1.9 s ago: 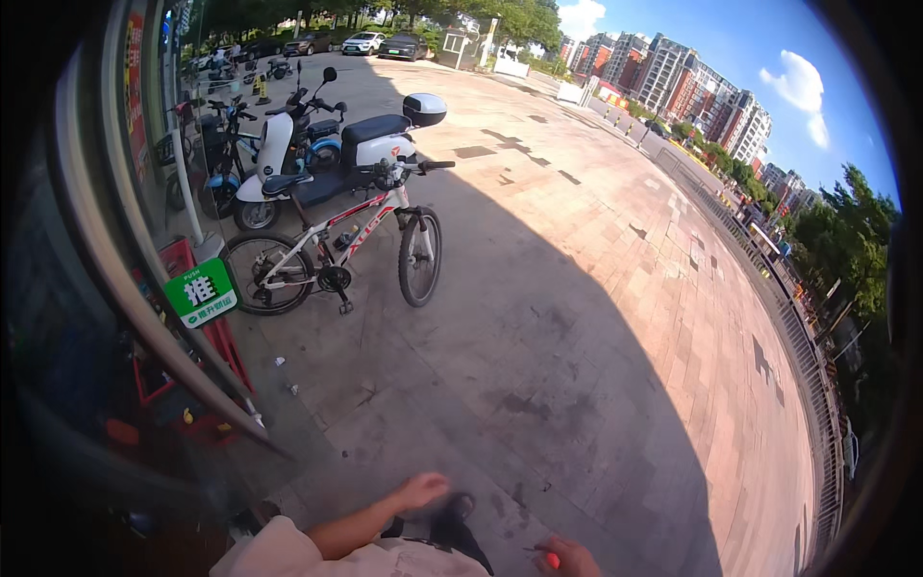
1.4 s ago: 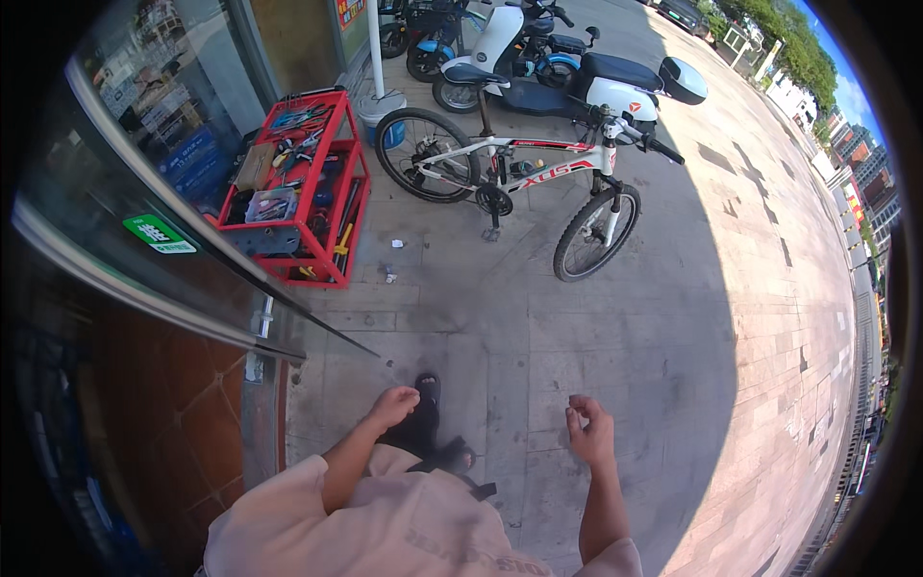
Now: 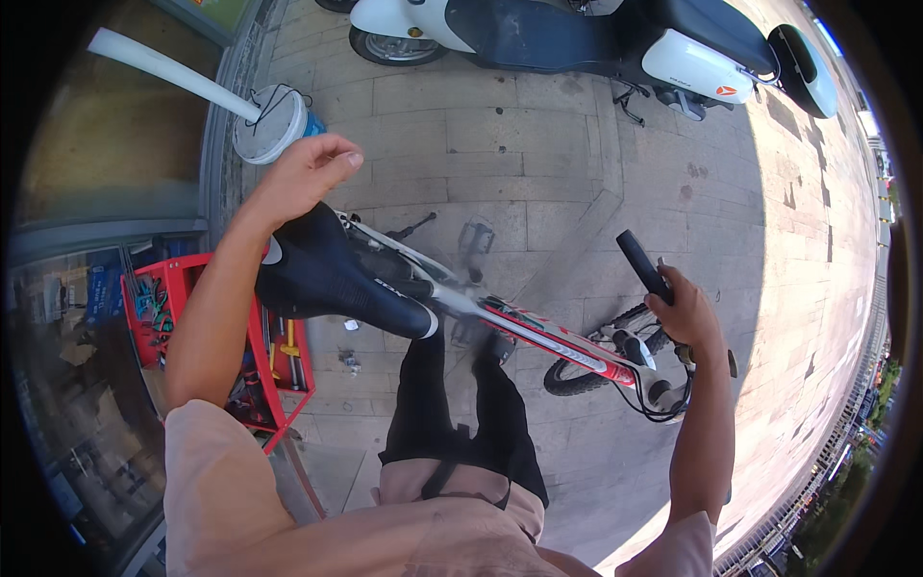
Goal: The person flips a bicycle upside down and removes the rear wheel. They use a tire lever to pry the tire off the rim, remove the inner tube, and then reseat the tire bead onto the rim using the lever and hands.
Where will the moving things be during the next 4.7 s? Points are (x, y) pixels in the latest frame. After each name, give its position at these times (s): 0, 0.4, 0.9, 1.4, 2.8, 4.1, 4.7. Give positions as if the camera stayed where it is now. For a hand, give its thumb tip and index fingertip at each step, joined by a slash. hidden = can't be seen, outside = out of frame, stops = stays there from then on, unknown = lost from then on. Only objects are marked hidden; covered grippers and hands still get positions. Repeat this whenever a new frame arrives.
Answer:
white and red mountain bike: (483, 310) (465, 305) (479, 309) (487, 318) (489, 325) (531, 310) (521, 302)
left hand: (363, 161)/(365, 163) (418, 224)/(403, 216) (405, 243)/(395, 239) (402, 264)/(381, 265) (407, 289)/(397, 290) (525, 331)/(538, 317) (530, 337)/(539, 327)
right hand: (655, 303)/(667, 275) (660, 292)/(670, 270) (638, 312)/(657, 276) (655, 324)/(666, 311) (530, 370)/(545, 365) (630, 409)/(602, 363) (646, 402)/(618, 348)

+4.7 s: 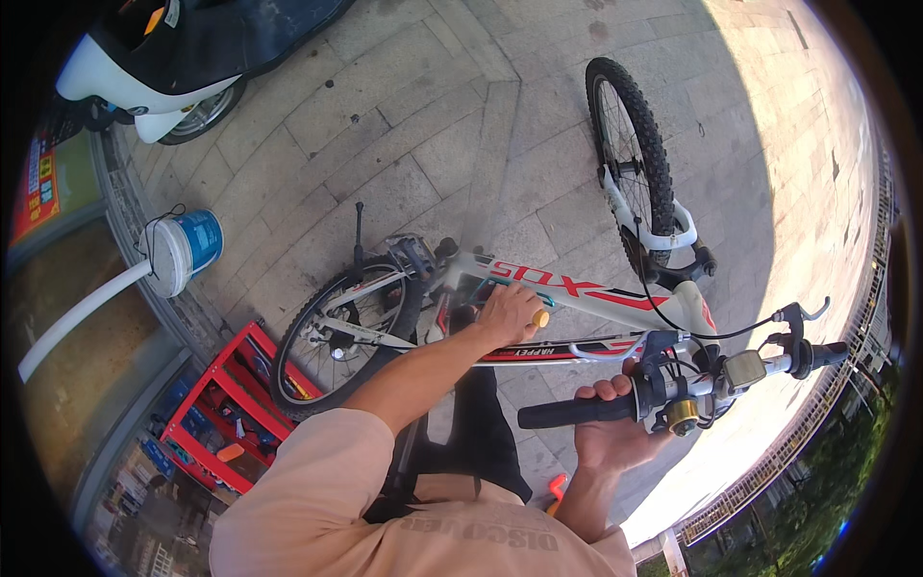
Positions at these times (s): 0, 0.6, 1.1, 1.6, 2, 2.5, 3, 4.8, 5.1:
white and red mountain bike: (505, 296) (494, 295) (475, 310) (394, 334) (426, 322) (492, 296) (467, 291) (467, 284) (499, 311)
left hand: (534, 326)/(538, 310) (512, 329)/(511, 297) (385, 442)/(380, 427) (416, 463)/(422, 459) (428, 460)/(428, 454) (419, 468)/(412, 458) (419, 473)/(413, 471) (307, 338)/(312, 342) (315, 365)/(326, 376)
right hand: (686, 418)/(637, 359) (686, 420)/(640, 359) (641, 419)/(635, 392) (780, 320)/(757, 292) (810, 324)/(801, 310) (748, 314)/(734, 306) (668, 213)/(680, 207) (728, 218)/(729, 221) (762, 253)/(745, 259)

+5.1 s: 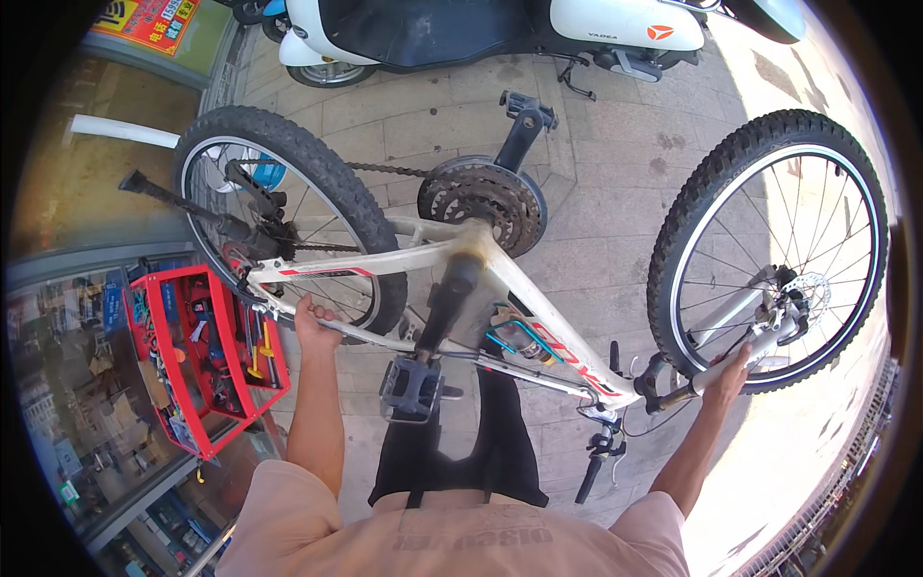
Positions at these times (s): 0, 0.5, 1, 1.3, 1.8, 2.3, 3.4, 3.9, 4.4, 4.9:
white and red mountain bike: (490, 281) (535, 286) (530, 301) (538, 299) (574, 319) (534, 327) (483, 323) (483, 323) (483, 323) (464, 325)
left hand: (308, 294)/(311, 308) (352, 293)/(358, 303) (380, 309)/(385, 321) (373, 309)/(380, 319) (374, 328)/(383, 325) (376, 331)/(384, 327) (274, 458)/(281, 454) (207, 350)/(213, 347) (271, 261)/(282, 261) (330, 284)/(343, 286)
right hand: (747, 342)/(730, 351) (761, 338)/(748, 338) (767, 338)/(762, 332) (772, 338)/(760, 334) (766, 348)/(751, 354) (769, 357)/(753, 351) (377, 445)/(380, 447) (352, 406)/(358, 405) (339, 408)/(342, 408) (266, 413)/(269, 414)

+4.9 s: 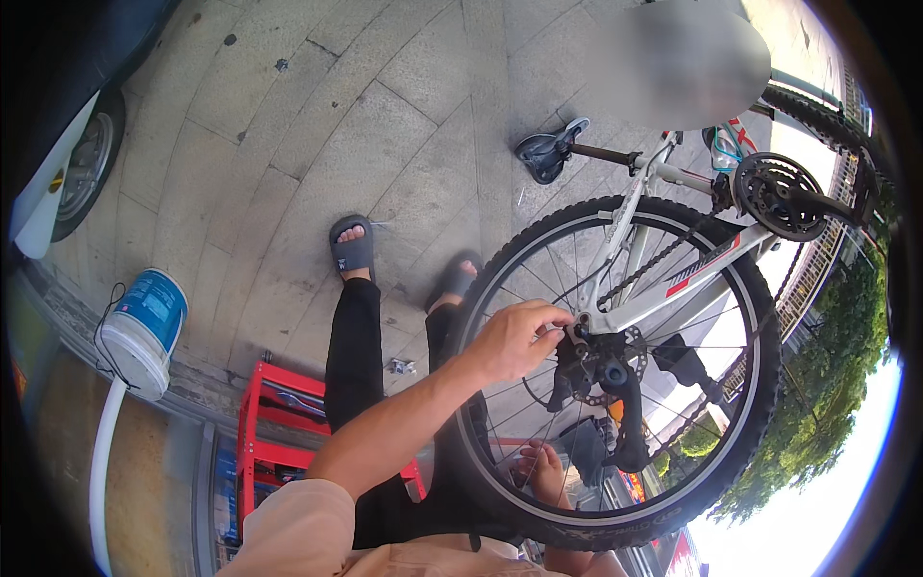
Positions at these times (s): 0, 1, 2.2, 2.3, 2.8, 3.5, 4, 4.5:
white and red mountain bike: (692, 238) (660, 246) (636, 226) (633, 224) (625, 217) (620, 218) (614, 213) (629, 219)
left hand: (554, 335)/(567, 318) (563, 313)/(538, 318) (493, 263)/(489, 280) (487, 262)/(484, 280) (473, 249)/(471, 273) (469, 241)/(466, 270) (473, 244)/(470, 271) (475, 248)/(471, 274)
right hand: (539, 448)/(531, 443) (564, 386)/(555, 378) (583, 306)/(558, 306) (583, 302)/(556, 302) (571, 297)/(549, 299) (575, 297)/(558, 291) (575, 286)/(542, 290) (577, 300)/(566, 300)

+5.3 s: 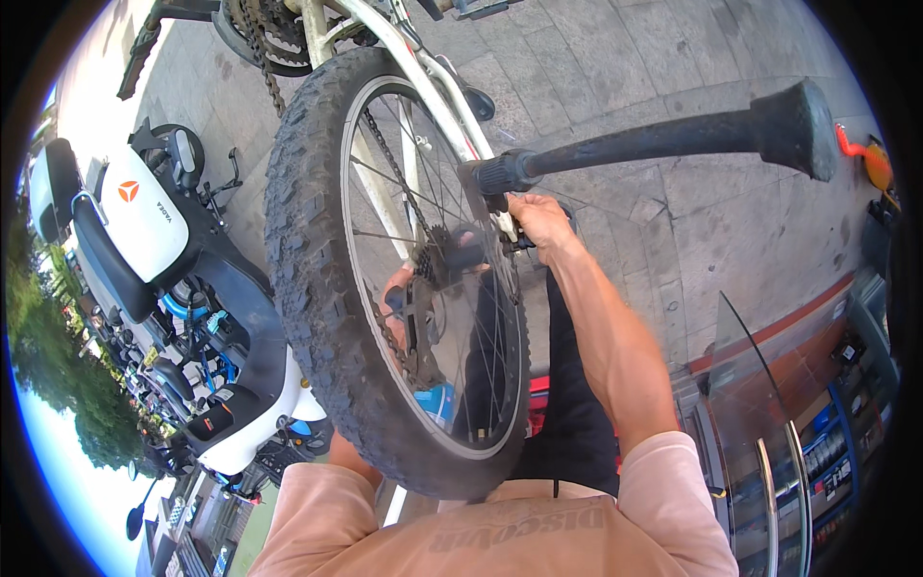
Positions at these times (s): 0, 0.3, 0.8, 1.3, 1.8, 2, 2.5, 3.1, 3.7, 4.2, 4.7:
white and red mountain bike: (397, 144) (385, 139) (388, 133) (376, 142) (381, 132) (375, 139) (413, 127) (425, 161) (452, 169) (449, 164) (448, 158)
left hand: (408, 266)/(419, 280) (402, 270)/(413, 283) (396, 267)/(408, 279) (353, 312)/(375, 307) (359, 550)/(369, 535) (556, 514)/(559, 486) (578, 219)/(565, 210) (535, 190)/(503, 196) (533, 186)/(518, 182) (531, 191)/(516, 184) (506, 220)/(495, 198)
right hand: (501, 196)/(505, 215) (506, 193)/(498, 208) (540, 209)/(526, 196) (532, 241)/(515, 220) (526, 246)/(509, 224) (528, 246)/(511, 223) (529, 219)/(509, 218) (516, 201)/(498, 199) (490, 192)/(480, 191) (502, 193)/(484, 196) (500, 206)/(487, 198)

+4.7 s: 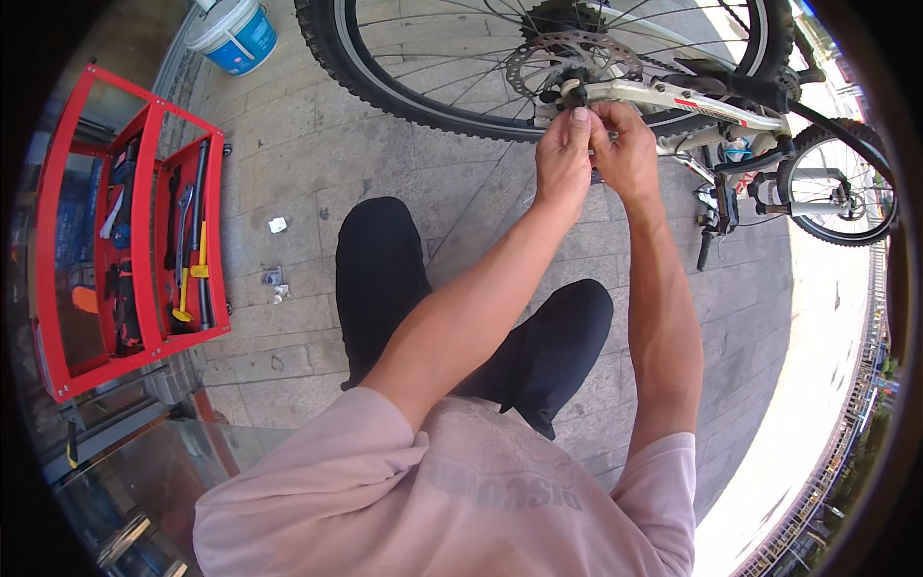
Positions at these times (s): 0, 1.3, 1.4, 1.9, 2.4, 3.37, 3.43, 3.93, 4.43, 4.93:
white and red mountain bike: (685, 94) (683, 95) (680, 113) (703, 177) (728, 122) (635, 125) (631, 122) (673, 128) (683, 138) (704, 120)
left hand: (578, 112)/(594, 118) (567, 117)/(582, 148) (544, 155)/(553, 175) (258, 116)/(259, 82) (340, 14)/outside (306, 92)/(320, 61) (309, 98)/(321, 69) (287, 94)/(300, 66) (302, 55)/(318, 57) outside
right hand: (585, 118)/(594, 112) (576, 113)/(581, 140) (576, 123)/(575, 147) (582, 184)/(567, 200) (609, 178)/(596, 186) (391, 167)/(397, 171) (387, 164)/(393, 169) (551, 184)/(531, 196) (552, 211)/(538, 205) (517, 205)/(489, 212)

